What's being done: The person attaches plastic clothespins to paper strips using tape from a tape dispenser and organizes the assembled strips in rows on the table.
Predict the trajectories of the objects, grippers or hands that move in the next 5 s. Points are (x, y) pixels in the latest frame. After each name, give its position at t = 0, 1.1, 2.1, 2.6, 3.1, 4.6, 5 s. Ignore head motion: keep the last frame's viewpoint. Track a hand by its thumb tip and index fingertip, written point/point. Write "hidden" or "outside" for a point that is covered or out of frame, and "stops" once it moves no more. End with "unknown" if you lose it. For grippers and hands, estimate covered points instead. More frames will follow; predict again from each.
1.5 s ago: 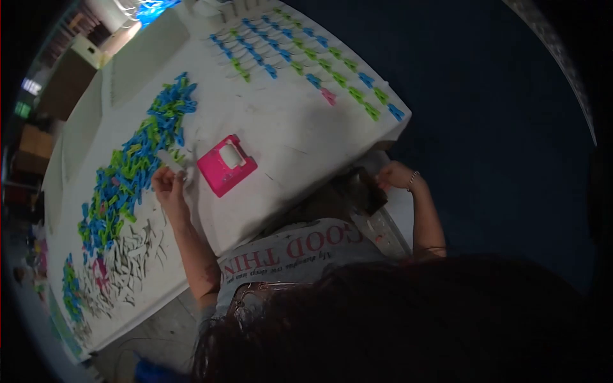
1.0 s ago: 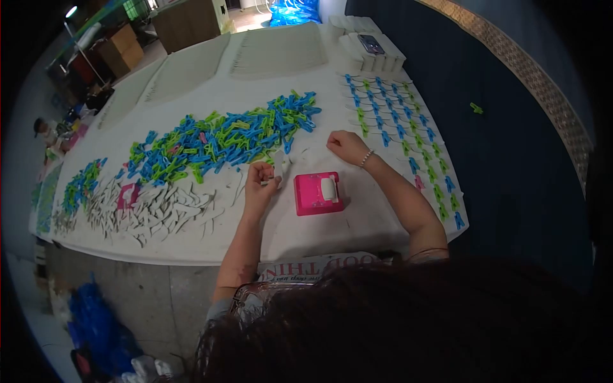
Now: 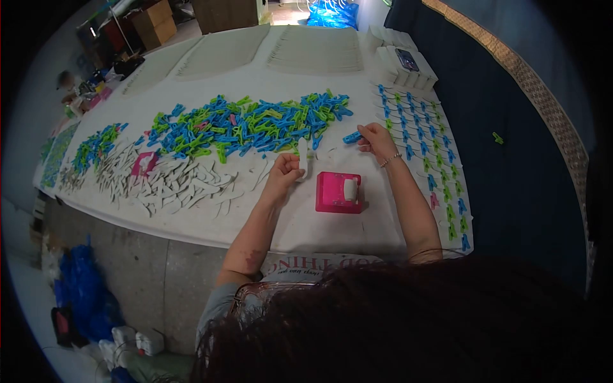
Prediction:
blue clothespin: (351, 138) (324, 169) (436, 218) stops
white paper strip: (303, 156) (313, 166) (434, 214) stops
white paper strip: hidden hidden hidden hidden (288, 168) (344, 184) (355, 188)
left hand: (302, 172)/(298, 159) (309, 180)/(305, 164) (286, 162)/(281, 150) (265, 156)/(259, 144) (281, 169)/(279, 162) (333, 182)/(335, 177) (340, 189)/(338, 185)
right hand: (357, 130)/(360, 133) (335, 178)/(341, 172) (437, 226)/(440, 229) (438, 219)/(445, 218) (397, 199)/(403, 195) (354, 186)/(353, 180) (369, 193)/(368, 188)

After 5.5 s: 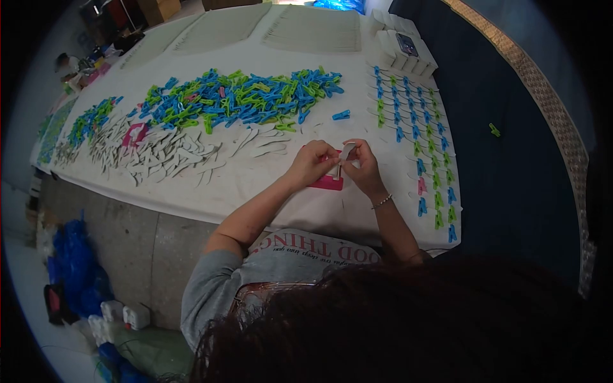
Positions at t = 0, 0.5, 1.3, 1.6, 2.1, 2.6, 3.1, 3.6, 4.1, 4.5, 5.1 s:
blue clothespin: (341, 116) (341, 116) (341, 116) (341, 115) (347, 132) (334, 141) (392, 198) (422, 230) stops
white paper strip: (346, 153) (330, 158) (344, 144) (321, 126) (318, 129) (324, 136) (389, 190) (421, 222) stops
white paper strip: hidden hidden hidden hidden hidden hidden hidden hidden hidden (267, 136) (299, 133)
left hand: (337, 165)/(334, 159) (315, 161)/(318, 149) (331, 155)/(330, 142) (315, 141)/(312, 128) (314, 142)/(313, 127) (317, 149)/(317, 133) (303, 128)/(305, 117) (304, 127)/(305, 118) (295, 120)/(295, 113) (257, 139)/(258, 138) (279, 138)/(278, 135)
right hand: (343, 161)/(345, 145) (339, 165)/(337, 153) (365, 146)/(362, 130) (350, 110)/(352, 106) (352, 139)/(358, 135) (342, 150)/(350, 144) (399, 209)/(392, 211) (425, 237)/(419, 238) (427, 234)/(422, 240) (377, 200)/(380, 204) (343, 153)/(343, 151)

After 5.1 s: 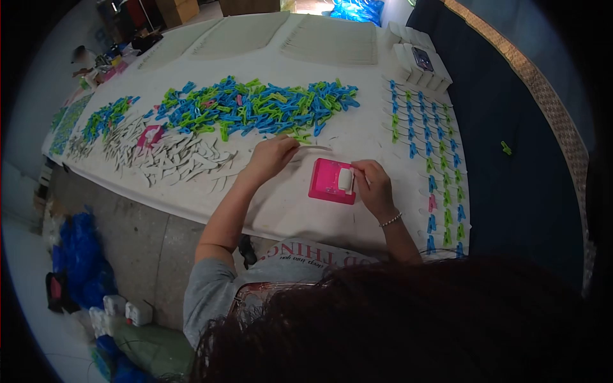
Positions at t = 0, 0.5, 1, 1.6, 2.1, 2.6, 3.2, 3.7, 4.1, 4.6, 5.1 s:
blue clothespin: hidden hidden hidden hidden hidden hidden hidden hidden (350, 133) (340, 154) (357, 154)
white paper strip: (314, 146) (338, 167) (344, 175) (360, 167) (342, 168) (364, 177) (317, 130) (310, 128) (315, 135) (328, 147) (348, 146)
left hand: (295, 150)/(294, 147) (326, 164)/(327, 160) (327, 174)/(327, 170) (348, 179)/(345, 175) (331, 173)/(335, 159) (350, 179)/(352, 169) (317, 144)/(315, 130) (312, 143)/(314, 131) (316, 148)/(321, 135) (325, 159)/(326, 143) (329, 157)/(327, 131)
right hand: (357, 169)/(357, 166) (351, 172)/(351, 169) (362, 182)/(361, 177) (358, 176)/(362, 157) (350, 180)/(350, 168) (378, 182)/(376, 168) (331, 131)/(330, 121) (335, 136)/(335, 130) (356, 143)/(362, 138) (347, 165)/(357, 158) (360, 166)/(367, 165)

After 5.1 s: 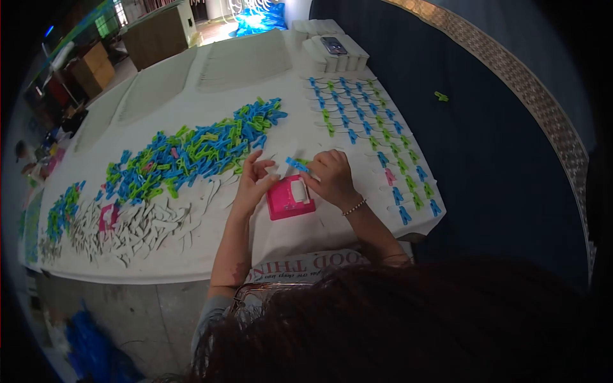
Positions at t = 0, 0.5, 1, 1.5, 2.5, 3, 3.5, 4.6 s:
blue clothespin: (298, 166) (359, 149) stops
white paper strip: (286, 162) (353, 146) stops
white paper strip: hidden hidden hidden (236, 196) (287, 187) (310, 183) (305, 177) (319, 179)
left hand: (274, 177)/(263, 153) (257, 164)/(245, 148) (219, 159)/(210, 149) (226, 203)/(223, 202) (273, 191)/(273, 186) (294, 191)/(291, 190) (297, 192)/(292, 183) (306, 188)/(304, 178)
right hand: (305, 174)/(312, 170) (360, 154)/(366, 159) (359, 152)/(368, 153) (327, 164)/(333, 164) (300, 186)/(299, 183) (325, 181)/(322, 176) (304, 187)/(301, 171) (330, 179)/(324, 167)

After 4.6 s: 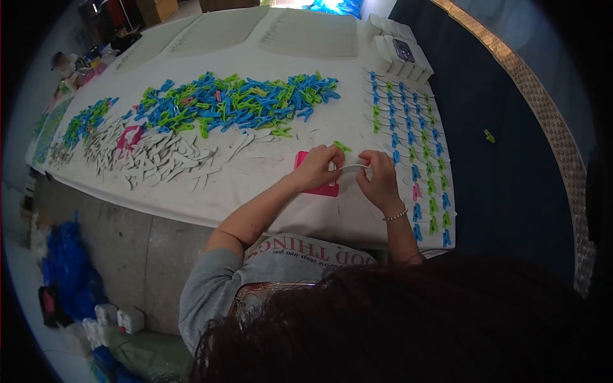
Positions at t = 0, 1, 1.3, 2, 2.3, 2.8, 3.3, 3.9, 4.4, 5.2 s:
green clothespin: (342, 146) (351, 148) (350, 154) (340, 162) (341, 165) (344, 168) (346, 165) (345, 165) (363, 173) (400, 176)
white paper strip: (353, 167) (303, 133) (319, 142) (332, 154) (337, 161) (339, 165) (338, 161) (337, 159) (359, 168) (396, 171)
left hand: (338, 171)/(339, 161) (304, 142)/(308, 133) (313, 151)/(312, 137) (322, 161)/(320, 146) (325, 166)/(326, 153) (328, 169)/(327, 156) (332, 168)/(333, 153) (329, 167)/(329, 149) (325, 160)/(324, 133) (314, 144)/(309, 128)
right hand: (364, 171)/(363, 157) (355, 157)/(360, 147) (358, 164)/(360, 154) (345, 172)/(350, 156) (348, 177)/(353, 164) (352, 180)/(357, 166) (355, 177)/(358, 161) (351, 177)/(358, 168) (366, 185)/(371, 182) (400, 183)/(403, 188)

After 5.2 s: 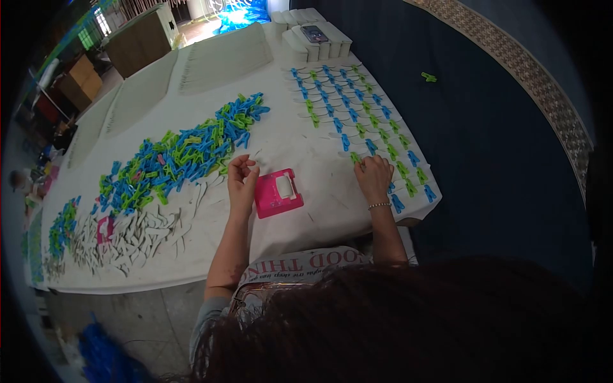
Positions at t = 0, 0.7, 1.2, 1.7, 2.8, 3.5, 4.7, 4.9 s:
white paper strip: hidden hidden hidden (213, 186) (273, 181) (283, 184) (277, 186) (288, 184)
left hand: (257, 169)/(247, 155) (251, 166)/(242, 155) (213, 177)/(204, 165) (194, 182)/(192, 178) (257, 183)/(256, 178) (268, 192)/(267, 188) (265, 193)/(262, 182) (275, 191)/(271, 181)
right hand: (358, 164)/(364, 167) (351, 144)/(349, 148) (325, 149)/(326, 141) (306, 173)/(304, 168) (287, 181)/(284, 178) (301, 182)/(298, 180) (292, 185)/(285, 177) (305, 183)/(297, 175)

